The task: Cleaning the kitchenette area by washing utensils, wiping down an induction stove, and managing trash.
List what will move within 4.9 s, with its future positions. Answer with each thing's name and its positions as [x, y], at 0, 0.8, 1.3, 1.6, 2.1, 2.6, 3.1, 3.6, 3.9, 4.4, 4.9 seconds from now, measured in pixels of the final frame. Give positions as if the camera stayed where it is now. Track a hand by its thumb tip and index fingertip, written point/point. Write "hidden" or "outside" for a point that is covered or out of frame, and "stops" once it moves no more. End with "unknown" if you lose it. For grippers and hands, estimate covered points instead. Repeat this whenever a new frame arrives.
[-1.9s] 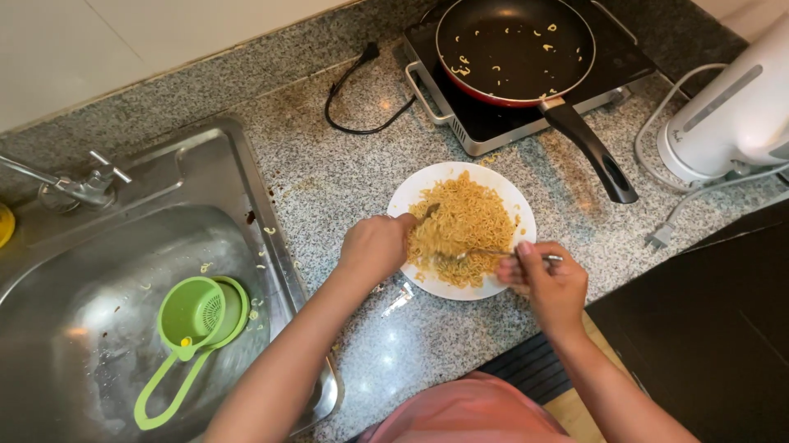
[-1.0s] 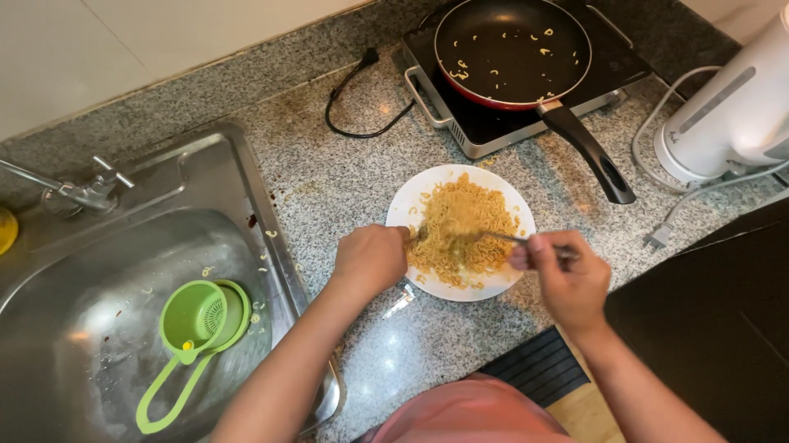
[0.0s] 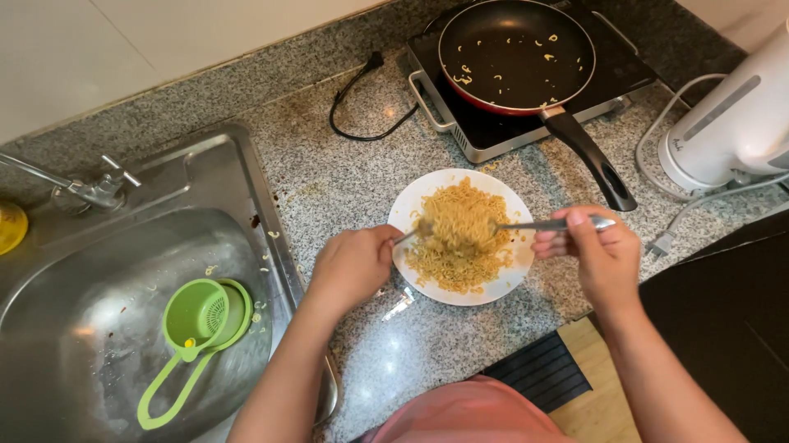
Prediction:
metal fork: [406, 236] [417, 254] [410, 222] [405, 211] [405, 243] [403, 231] [382, 259] [399, 254] [391, 233] [411, 223] [403, 246]
metal fork: [542, 225] [521, 227] [544, 215] [558, 217] [520, 238] [560, 216] [556, 224] [540, 230] [561, 204] [521, 264] [536, 209]
left hand: [387, 246]/[400, 245] [399, 260]/[408, 264] [387, 234]/[398, 233] [385, 221]/[385, 220] [387, 247]/[389, 258] [378, 240]/[388, 238] [358, 266]/[353, 267] [376, 262]/[384, 268] [373, 239]/[372, 249] [399, 241]/[412, 233] [389, 249]/[406, 245]
right hand: [579, 210]/[558, 214] [552, 217]/[534, 218] [584, 199]/[563, 202] [591, 196]/[578, 205] [548, 226]/[534, 229] [593, 207]/[581, 208] [579, 212]/[566, 215] [572, 207]/[556, 214] [597, 180]/[582, 189] [555, 234]/[548, 245] [577, 183]/[561, 193]

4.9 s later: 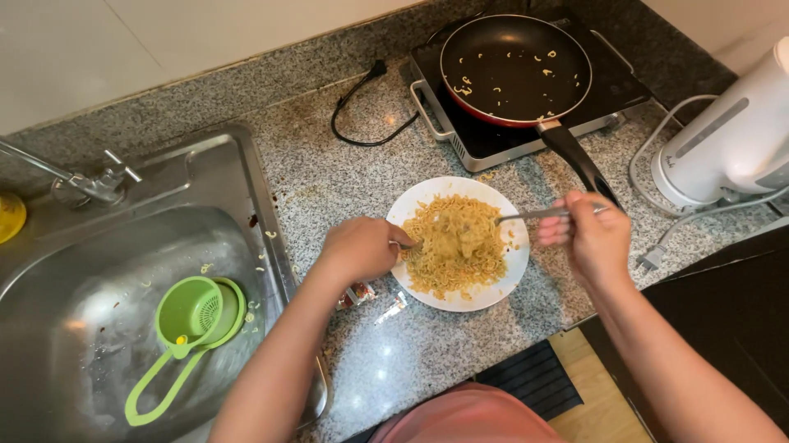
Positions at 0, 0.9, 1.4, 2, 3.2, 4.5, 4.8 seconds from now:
metal fork: [406, 246] [395, 246] [394, 234] [417, 254] [403, 260] [413, 223] [422, 223]
metal fork: [536, 214] [534, 255] [531, 215] [526, 251] [496, 284] [496, 292] [473, 270]
left hand: [392, 249]/[408, 246] [380, 256]/[393, 252] [378, 243]/[395, 239] [401, 260]/[413, 260] [385, 271]/[396, 267] [388, 262]/[400, 236] [399, 250]/[415, 232]
right hand: [577, 190]/[561, 199] [564, 233]/[557, 238] [572, 197]/[559, 206] [559, 230]/[542, 239] [518, 301]/[512, 284] [517, 310]/[491, 289] [506, 296]/[481, 269]

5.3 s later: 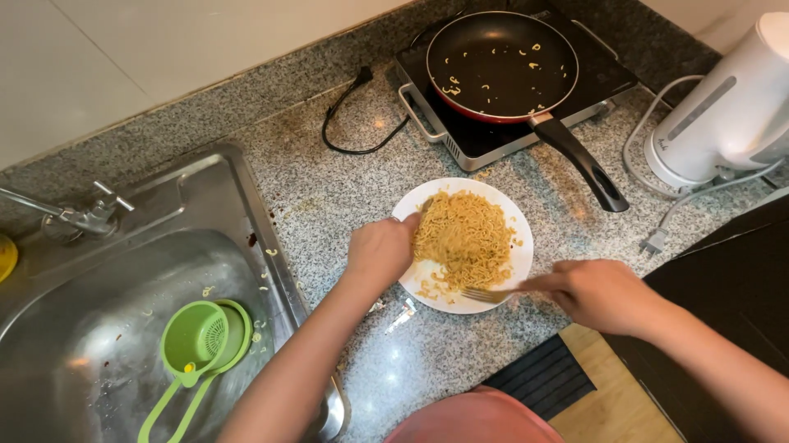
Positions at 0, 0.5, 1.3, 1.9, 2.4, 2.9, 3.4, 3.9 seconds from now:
metal fork: [418, 215] [413, 246] [412, 246] [420, 250] [414, 245] [410, 255] [428, 253] [419, 255]
metal fork: [505, 293] [497, 235] [507, 238] [508, 250] [512, 224] [529, 204] [520, 211] [539, 203]
left hand: [401, 234]/[415, 219] [393, 259]/[408, 249] [392, 266]/[406, 256] [401, 261]/[414, 258] [389, 260]/[404, 255] [400, 274]/[404, 257] [424, 276]/[403, 256] [414, 279]/[411, 285]
right hand: [553, 293]/[530, 288] [543, 238]/[515, 228] [545, 234]/[530, 234] [531, 254]/[516, 249] [552, 237]/[535, 221] [547, 236]/[529, 215] [542, 231]/[520, 220] [559, 222]/[541, 206]

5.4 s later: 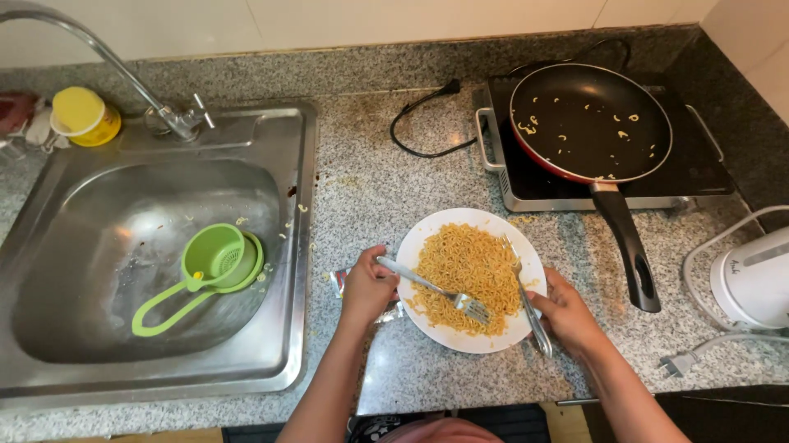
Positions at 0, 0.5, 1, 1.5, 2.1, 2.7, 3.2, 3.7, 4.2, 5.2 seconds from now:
white plate of noodles: [471, 279] [467, 293] [369, 337] outside outside outside outside outside hidden hidden
red and white seasoning sachet: [340, 281] [340, 281] [340, 281] [340, 281] [340, 281] [340, 281] [340, 281] [340, 281] [340, 281] [454, 275]
left hand: [393, 279]/[382, 254] [388, 307]/[393, 267] [253, 359]/[280, 296] [107, 427]/[162, 358] outside outside outside outside [222, 440]/[247, 412] [435, 261]/[442, 266]
right hand: [529, 296]/[529, 274] [539, 321]/[535, 296] [445, 367]/[429, 338] outside outside outside outside outside outside/[284, 419] [429, 311]/[443, 289]

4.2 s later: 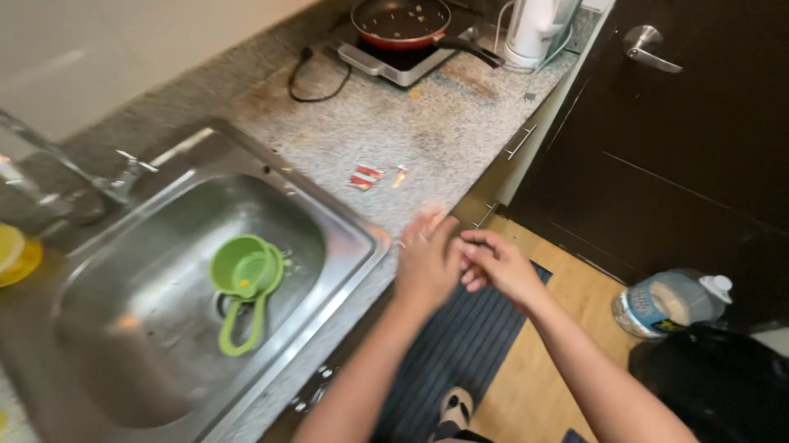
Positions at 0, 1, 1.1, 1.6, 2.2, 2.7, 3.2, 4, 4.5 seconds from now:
red and white seasoning sachet: [364, 177] [449, 137] [432, 137] [466, 118] [687, 68] outside outside outside outside
torn silver wrapper strip: [399, 176] [399, 176] [452, 123] hidden hidden hidden hidden hidden hidden
left hand: [456, 246]/[454, 222] [432, 155]/[437, 157] [420, 149]/[422, 151] [453, 138]/[453, 139] [656, 112]/[651, 113] [764, 143]/[758, 142] [780, 193]/[779, 194] outside [780, 228]/[783, 231]
right hand: [469, 248]/[465, 235] [459, 168]/[453, 156] [447, 175]/[440, 157] [485, 148]/[480, 142] [674, 122]/[679, 114] [784, 147]/[781, 138] [788, 193]/outside outside [784, 270]/outside

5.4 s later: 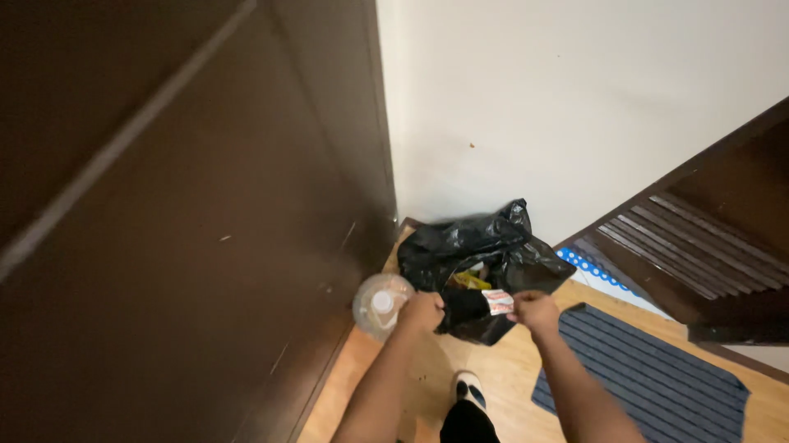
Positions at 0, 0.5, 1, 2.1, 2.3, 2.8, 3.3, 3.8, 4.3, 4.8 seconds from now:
red and white seasoning sachet: [498, 302] [488, 278] [488, 278] hidden hidden hidden hidden hidden hidden hidden
black plastic trash bag: [481, 268] [487, 271] [518, 253] hidden hidden hidden hidden hidden hidden hidden
left hand: [440, 312]/[441, 306] [469, 325]/[459, 294] [421, 346]/[400, 317] outside outside outside outside outside outside outside
right hand: [516, 303]/[515, 298] [504, 307]/[504, 302] [427, 320]/[417, 313] outside outside outside outside outside outside outside

